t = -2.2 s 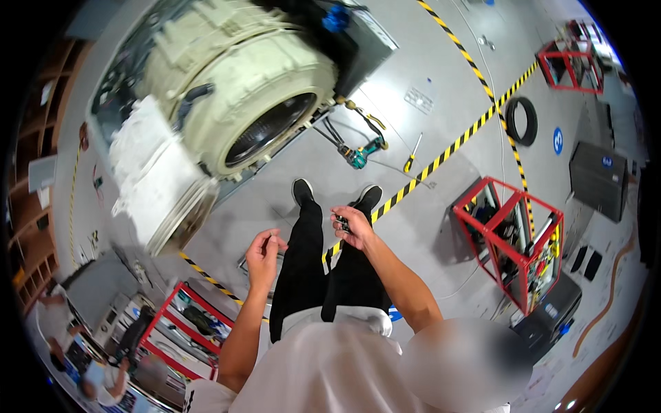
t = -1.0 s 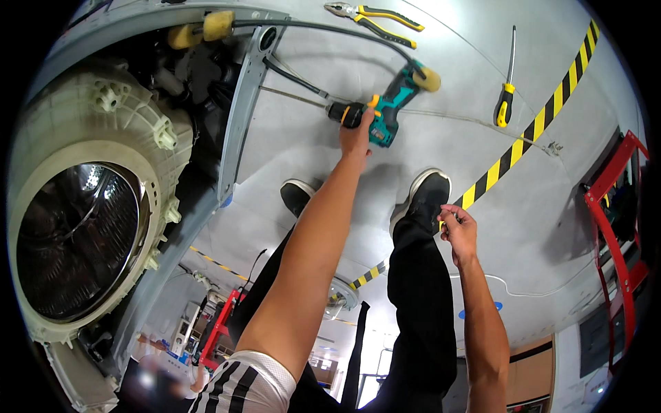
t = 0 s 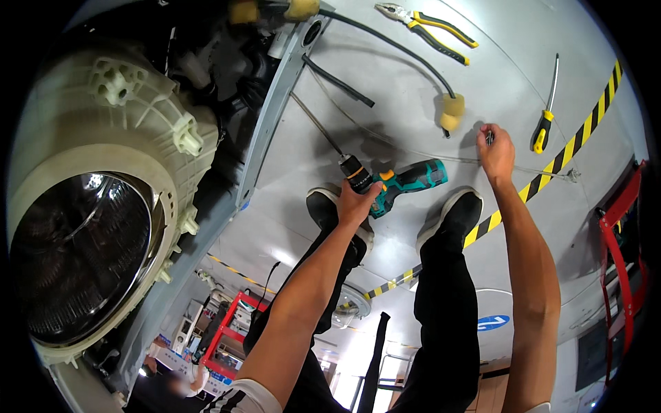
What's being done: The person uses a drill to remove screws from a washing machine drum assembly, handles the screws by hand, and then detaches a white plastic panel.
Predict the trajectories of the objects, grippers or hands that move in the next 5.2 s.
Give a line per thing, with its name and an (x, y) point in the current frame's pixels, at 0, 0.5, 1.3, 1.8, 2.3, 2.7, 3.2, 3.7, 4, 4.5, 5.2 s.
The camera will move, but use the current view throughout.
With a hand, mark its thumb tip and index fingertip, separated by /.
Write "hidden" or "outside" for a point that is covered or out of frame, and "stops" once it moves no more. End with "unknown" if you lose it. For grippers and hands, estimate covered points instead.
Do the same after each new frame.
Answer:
teal cordless drill: (390, 186) (384, 182) (383, 188) (407, 221) (405, 295) (433, 393) (544, 390) (530, 330) (526, 324) hidden hidden
handful of silver screws: (490, 136) (473, 122) stops
long silver bolt: hidden (484, 75) (484, 75) (484, 75) (484, 75) (484, 75) (484, 75) (484, 75) (494, 90) (479, 363) hidden
left hand: (380, 184)/(359, 180) (377, 186)/(359, 179) (269, 137)/(257, 137) (266, 136)/(258, 133) (281, 205)/(276, 200) (367, 232)/(365, 227) (469, 160)/(458, 137) (470, 77)/(461, 60) (481, 91)/(473, 81) (459, 337)/(444, 332) unknown
right hand: (482, 132)/(485, 127) (469, 129)/(482, 106) (409, 183)/(405, 174) (431, 217)/(428, 209) (429, 274)/(431, 255) (440, 352)/(452, 332) (474, 366)/(480, 356) (469, 352)/(464, 346) (465, 350)/(459, 345) outside unknown

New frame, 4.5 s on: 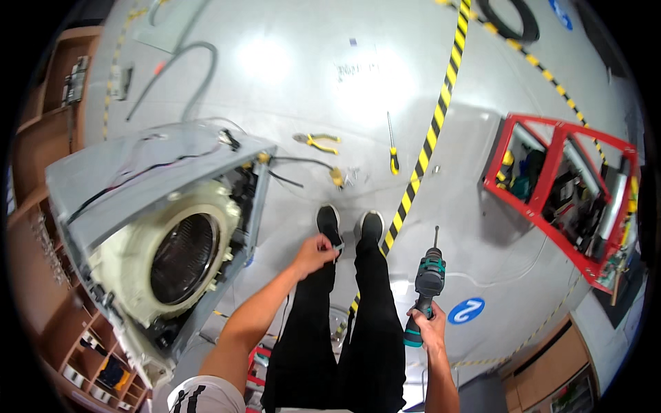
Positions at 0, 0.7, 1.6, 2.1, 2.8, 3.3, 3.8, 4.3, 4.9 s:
teal cordless drill: (429, 284) outside outside (108, 380) (131, 364) (134, 360) (136, 353) (143, 365) (65, 253)
long silver bolt: (338, 251) (217, 409) (142, 363) (135, 370) (127, 381) (125, 372) (123, 363) hidden hidden
left hand: (336, 252)/(328, 251) (227, 398)/(222, 382) (150, 354)/(158, 352) (132, 356)/(138, 357) (119, 357)/(124, 348) (122, 360)/(128, 355) (128, 351)/(135, 345) (138, 346)/(142, 343) (150, 356)/(154, 351)
right hand: (412, 311)/(415, 308) outside (188, 406)/(189, 408) (130, 379)/(110, 362) (139, 371)/(130, 362) (143, 372)/(135, 362) (146, 364)/(134, 351) (149, 375)/(134, 359) (78, 268)/(60, 245)

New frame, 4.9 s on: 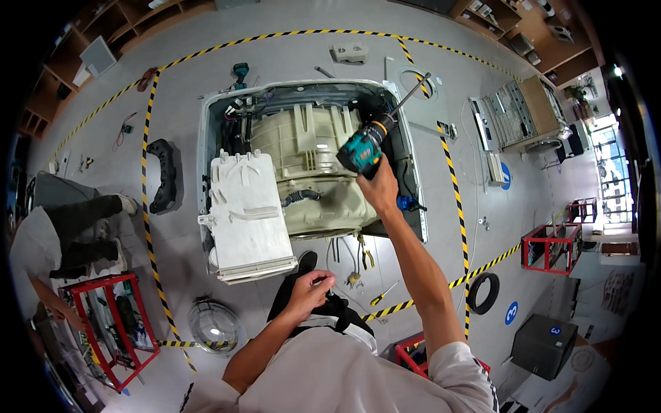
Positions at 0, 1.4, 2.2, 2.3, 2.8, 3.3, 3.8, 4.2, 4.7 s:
teal cordless drill: (364, 150) (345, 136) stops
long silver bolt: hidden hidden (350, 237) (353, 229) (348, 199) (340, 187) (335, 185) stops
left hand: (332, 280)/(333, 279) (331, 267)/(333, 267) (321, 235)/(321, 232) (321, 235)/(321, 233) (318, 235)/(319, 236) (313, 231)/(314, 233) (312, 230)/(308, 236) (315, 230)/(311, 235) (316, 232)/(315, 234)
right hand: (360, 176)/(378, 154) (360, 213)/(363, 213) (351, 245)/(352, 241) (352, 236)/(354, 232) (347, 207)/(352, 203) (342, 196)/(346, 192) (337, 195)/(341, 192) (335, 194)/(340, 190) (333, 188)/(338, 185)

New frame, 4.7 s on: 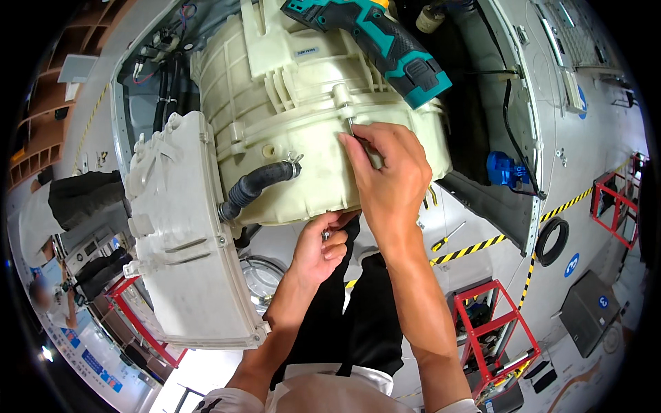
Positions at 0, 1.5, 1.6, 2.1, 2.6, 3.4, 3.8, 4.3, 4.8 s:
cream plastic front half of the washer tub: (325, 167) (324, 169) (327, 170) (333, 174) (324, 179) (345, 158) (328, 154) stops
left hand: (336, 213)/(334, 218) (337, 213)/(331, 222) (341, 213)/(334, 221) (338, 217)/(338, 222) (326, 217)/(334, 222) (316, 211)/(319, 213) (322, 213)/(321, 217) (327, 209)/(326, 214) (321, 218)/(317, 224)
right hand: (349, 142)/(359, 135) (350, 143)/(363, 131) (356, 141)/(367, 131) (357, 145)/(367, 136) (355, 148)/(367, 142) (335, 144)/(352, 137) (344, 144)/(355, 137) (340, 141)/(354, 138) (348, 146)/(358, 141)

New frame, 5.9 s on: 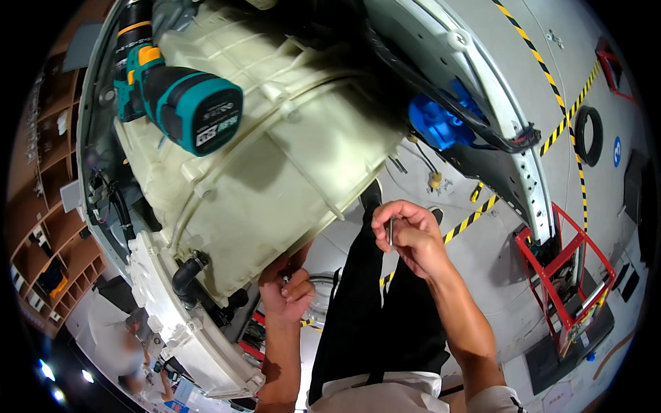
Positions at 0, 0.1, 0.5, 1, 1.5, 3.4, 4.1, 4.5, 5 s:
cream plastic front half of the washer tub: (279, 186) (282, 179) (287, 178) (287, 189) (288, 183) (339, 201) (343, 221) (326, 220) (345, 223)
left hand: (279, 257)/(295, 236) (278, 256)/(294, 236) (278, 255)/(296, 234) (276, 261)/(296, 238) (279, 256)/(292, 246) (293, 288)/(294, 288) (287, 295)/(296, 291) (288, 279)/(293, 279) (289, 281)/(297, 277)
right hand: (397, 235)/(381, 221) (400, 206)/(380, 214) (391, 156)/(355, 160) (384, 155)/(359, 144) (391, 149)/(362, 160) (410, 152)/(388, 166) (414, 150)/(395, 167) (390, 140)/(371, 159) (394, 141)/(375, 162)

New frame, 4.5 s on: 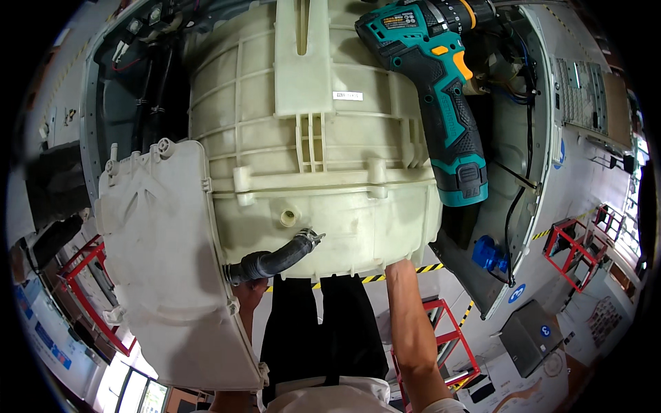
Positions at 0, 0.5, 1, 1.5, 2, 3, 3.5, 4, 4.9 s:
long silver bolt: hidden hidden hidden (421, 238) hidden hidden (436, 253) hidden hidden
cream plastic front half of the washer tub: (322, 233) (333, 244) (323, 253) (313, 236) (319, 219) (321, 226) (318, 230) (320, 229) (345, 230)
left hand: (251, 263)/(254, 265) (241, 262)/(249, 262) (237, 262)/(247, 260) (221, 252)/(230, 247) (225, 247)/(234, 244) (229, 250)/(239, 249) (231, 253)/(245, 251) (233, 258)/(241, 255) (265, 276)/(261, 267)
right hand: (407, 211)/(382, 212) (407, 212)/(383, 215) (408, 216)/(383, 220) (431, 239)/(401, 246) (437, 229)/(398, 249) (414, 245)/(408, 268) (425, 242)/(410, 267) (420, 242)/(410, 268) (436, 239)/(420, 269)

